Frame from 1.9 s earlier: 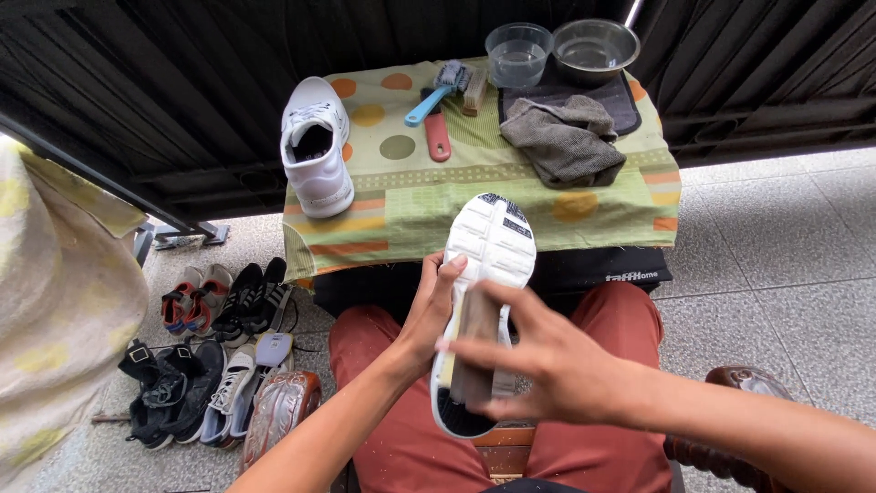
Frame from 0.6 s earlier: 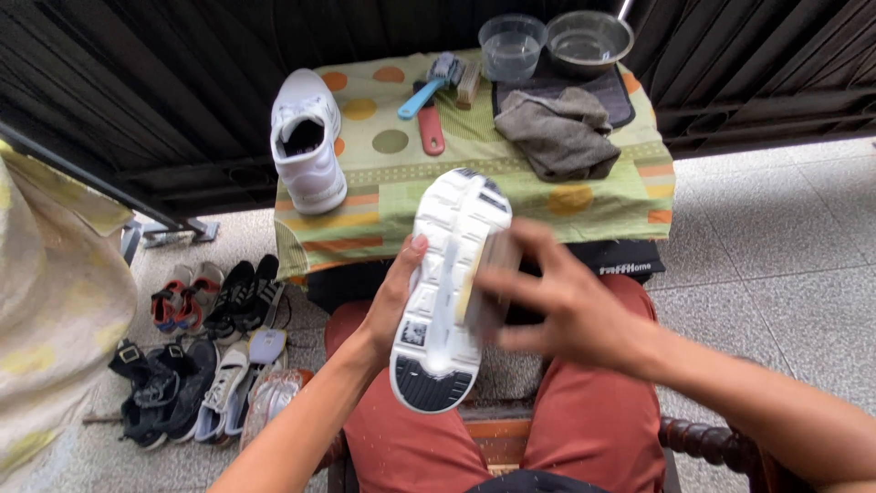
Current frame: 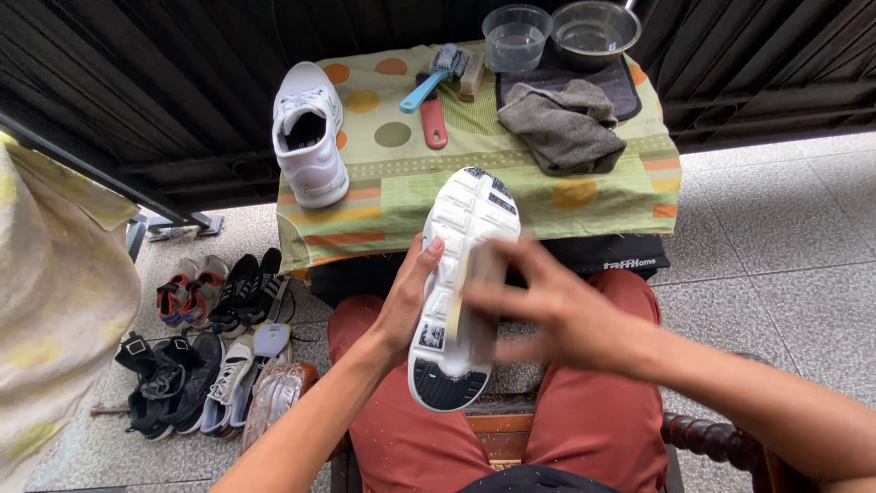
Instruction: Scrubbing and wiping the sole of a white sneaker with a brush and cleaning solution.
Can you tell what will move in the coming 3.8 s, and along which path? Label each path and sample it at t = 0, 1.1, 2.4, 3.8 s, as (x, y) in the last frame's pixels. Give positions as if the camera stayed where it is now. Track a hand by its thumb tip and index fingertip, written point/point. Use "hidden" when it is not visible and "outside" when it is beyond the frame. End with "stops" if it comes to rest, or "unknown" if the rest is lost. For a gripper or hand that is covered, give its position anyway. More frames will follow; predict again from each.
white sneaker: (460, 288) (476, 288) (442, 271) (452, 276)
wooden block scrub brush with yellow bristles: (478, 304) (472, 327) (611, 114) (603, 17)
left hand: (439, 241)/(458, 241) (448, 242)/(468, 244) (404, 223)/(432, 220) (431, 238)/(444, 238)
right hand: (482, 352)/(463, 300) (473, 387)/(450, 324) (587, 139)/(613, 90) (577, 28)/outside

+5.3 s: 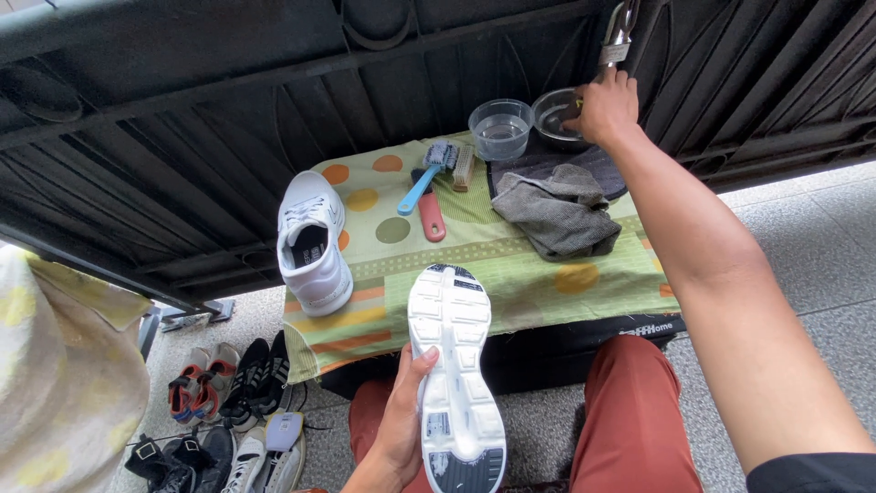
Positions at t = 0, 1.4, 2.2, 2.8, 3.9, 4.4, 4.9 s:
white sneaker: (454, 381) (461, 383) (438, 367) (420, 351) (422, 336) (413, 348) (403, 342)
wooden block scrub brush with yellow bristles: (579, 104) (478, 426) (488, 403) (497, 399) (511, 393) (504, 394) (505, 380)
left hand: (432, 352)/(442, 342) (457, 354)/(459, 325) (424, 350)/(427, 320) (401, 344)/(404, 314) (393, 322)/(400, 293) (382, 337)/(386, 301) (382, 339)/(369, 308)
right hand: (561, 126)/(577, 94) (479, 480)/(459, 411) (485, 459)/(477, 402) (485, 447)/(487, 401) (502, 449)/(498, 396) (494, 444)/(496, 395) (490, 431)/(497, 378)

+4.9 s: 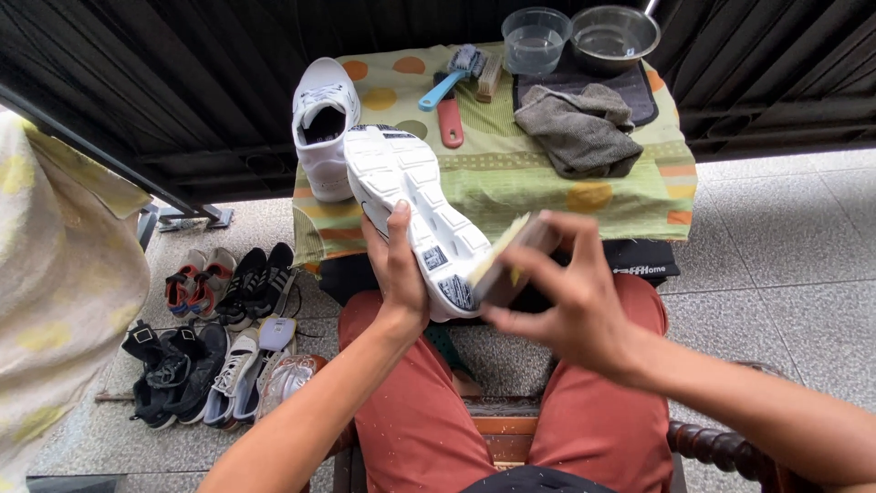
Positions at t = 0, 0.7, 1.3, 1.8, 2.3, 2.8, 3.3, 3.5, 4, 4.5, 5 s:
white sneaker: (416, 220) (409, 187) (395, 188) (399, 191) (407, 196) (417, 205) (457, 225) (466, 228) (484, 262) (487, 268) (481, 264)
wooden block scrub brush with yellow bristles: (513, 262) (519, 248) (512, 259) (522, 246) (524, 238) (531, 228) (525, 233) (508, 273) (523, 251) (549, 218) (520, 253)
left hand: (399, 207)/(385, 187) (430, 212)/(381, 178) (425, 227)/(363, 188) (429, 233)/(368, 193) (433, 228)/(381, 194) (440, 229)/(394, 195) (459, 233)/(435, 201) (464, 219)/(451, 194) (481, 232)/(479, 196) (489, 239)/(489, 201) (474, 236)/(491, 208)
right hand: (491, 309)/(507, 255) (502, 295)/(506, 239) (490, 306)/(506, 249) (499, 289)/(513, 234) (502, 279)/(519, 223) (506, 271)/(521, 213) (509, 283)/(518, 218) (495, 328)/(494, 272) (505, 305)/(512, 242) (526, 267)/(537, 205) (511, 301)/(511, 241)

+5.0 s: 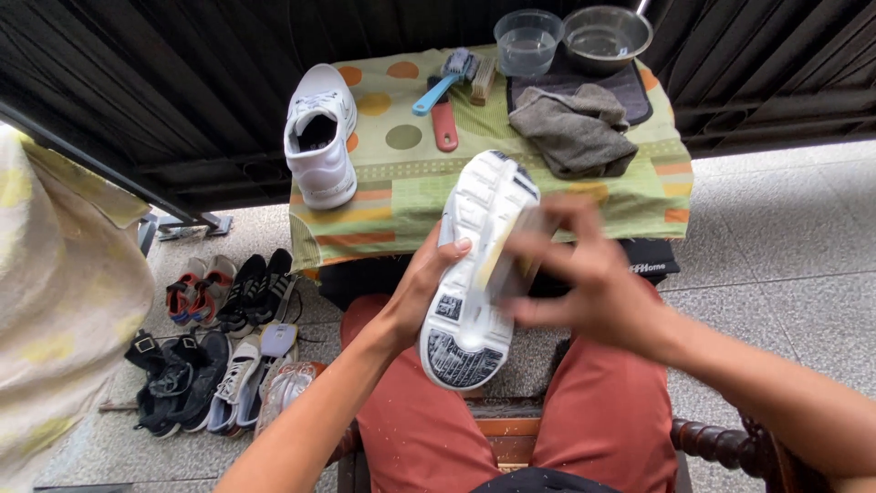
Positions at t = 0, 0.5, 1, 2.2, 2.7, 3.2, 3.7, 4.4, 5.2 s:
white sneaker: (476, 270) (476, 273) (483, 270) (502, 291) (494, 282) (495, 280) (495, 291) (500, 292) (502, 297)
wooden block scrub brush with yellow bristles: (515, 257) (508, 306) (524, 263) (503, 291) (532, 239) (497, 311) (512, 288) (563, 195) (540, 236)
left hand: (467, 242)/(485, 213) (466, 247)/(491, 217) (469, 247)/(490, 216) (484, 242)/(511, 248) (479, 239)/(495, 227) (479, 237)/(498, 228) (485, 243)/(504, 231) (509, 299)/(505, 239) (506, 317)/(510, 253)
right hand: (507, 305)/(505, 246) (512, 371)/(491, 305) (518, 301)/(515, 252) (497, 341)/(498, 282) (511, 289)/(518, 227) (496, 364)/(483, 301) (508, 345)/(501, 278) (538, 243)/(553, 172) (520, 288)/(523, 225)

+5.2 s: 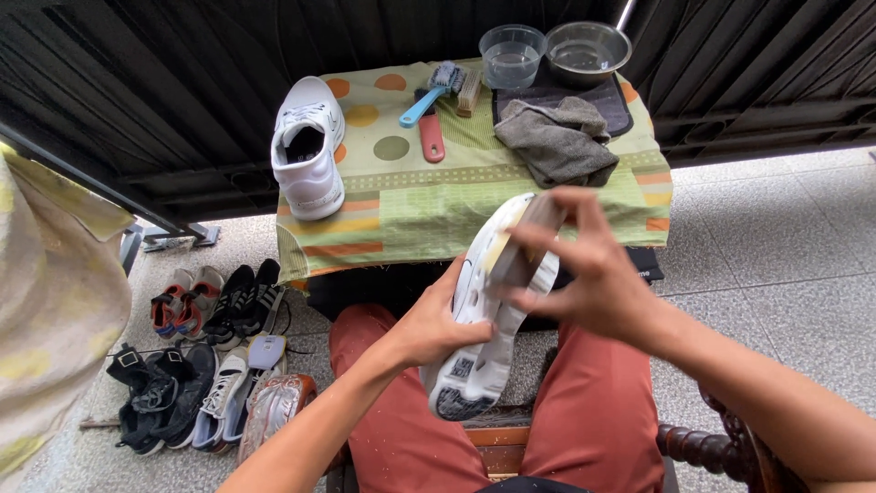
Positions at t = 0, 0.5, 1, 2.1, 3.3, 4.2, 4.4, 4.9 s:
white sneaker: (487, 307) (487, 306) (499, 293) (486, 293) (478, 295) (482, 294) (469, 290) (463, 283)
wooden block scrub brush with yellow bristles: (523, 246) (515, 256) (562, 193) (544, 219) (535, 226) (565, 193) (540, 223) (539, 225)
left hand: (491, 327)/(495, 263) (493, 327)/(491, 251) (506, 340)/(502, 262) (482, 324)/(493, 267) (477, 322)/(485, 265) (477, 327)/(487, 271) (467, 321)/(475, 267) (461, 309)/(468, 256)
right hand: (504, 297)/(506, 235) (502, 308)/(499, 245) (534, 236)/(552, 170) (521, 268)/(535, 201) (522, 281)/(522, 212) (541, 236)/(555, 160) (525, 278)/(526, 200) (522, 282)/(526, 209)

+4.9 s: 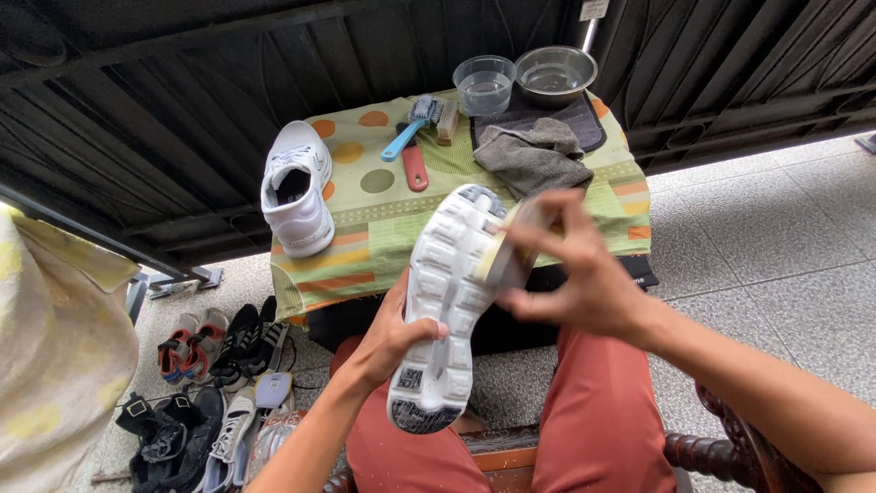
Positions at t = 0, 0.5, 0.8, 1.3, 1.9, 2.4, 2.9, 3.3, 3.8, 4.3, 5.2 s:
white sneaker: (445, 308) (438, 299) (456, 305) (445, 311) (456, 321) (455, 327) (456, 323) (458, 324) (460, 328) (460, 327) (396, 287)
wooden block scrub brush with yellow bristles: (512, 246) (517, 235) (530, 221) (496, 253) (495, 251) (487, 291) (492, 282) (496, 264) (493, 269) (512, 235) (442, 168)
left hand: (444, 334)/(449, 282) (442, 308)/(441, 270) (462, 322)/(459, 268) (450, 328)/(447, 276) (463, 342)/(462, 286) (460, 341)/(459, 287) (466, 306)/(463, 268) (460, 288)/(463, 263) (461, 289)/(466, 272) (461, 312)/(468, 283) (372, 255)/(391, 232)
right hand: (503, 302)/(497, 233) (502, 282)/(506, 217) (513, 267)/(519, 200) (491, 307)/(496, 239) (487, 301)/(496, 238) (481, 345)/(473, 280) (484, 335)/(475, 268) (493, 318)/(482, 256) (491, 322)/(485, 257) (499, 277)/(514, 214) (438, 200)/(429, 158)

